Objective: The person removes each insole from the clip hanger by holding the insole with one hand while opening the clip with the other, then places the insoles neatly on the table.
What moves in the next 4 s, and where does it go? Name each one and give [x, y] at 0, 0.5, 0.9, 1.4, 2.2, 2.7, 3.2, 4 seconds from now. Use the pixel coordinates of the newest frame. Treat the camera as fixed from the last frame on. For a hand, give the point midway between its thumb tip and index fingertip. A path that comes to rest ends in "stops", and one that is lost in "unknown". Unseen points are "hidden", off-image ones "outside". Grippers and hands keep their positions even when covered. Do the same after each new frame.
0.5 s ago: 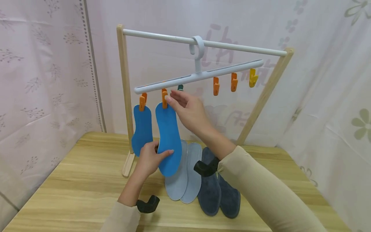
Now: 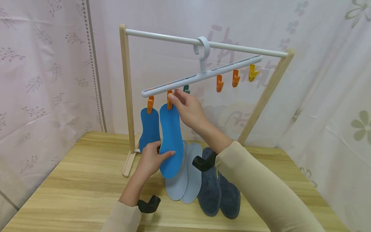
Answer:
bright blue insole: [171, 140] [171, 141] [171, 141] [171, 142] [166, 149] [165, 158] [162, 163] [161, 166]
white hanger with colored clips: [203, 75] [204, 76] [204, 76] [206, 77] [203, 78] [200, 77] [196, 77] [195, 77]
left hand: [178, 151] [177, 150] [177, 150] [177, 150] [172, 156] [170, 164] [167, 167] [166, 168]
right hand: [178, 93] [175, 91] [175, 92] [174, 91] [170, 89] [166, 88] [162, 88] [162, 89]

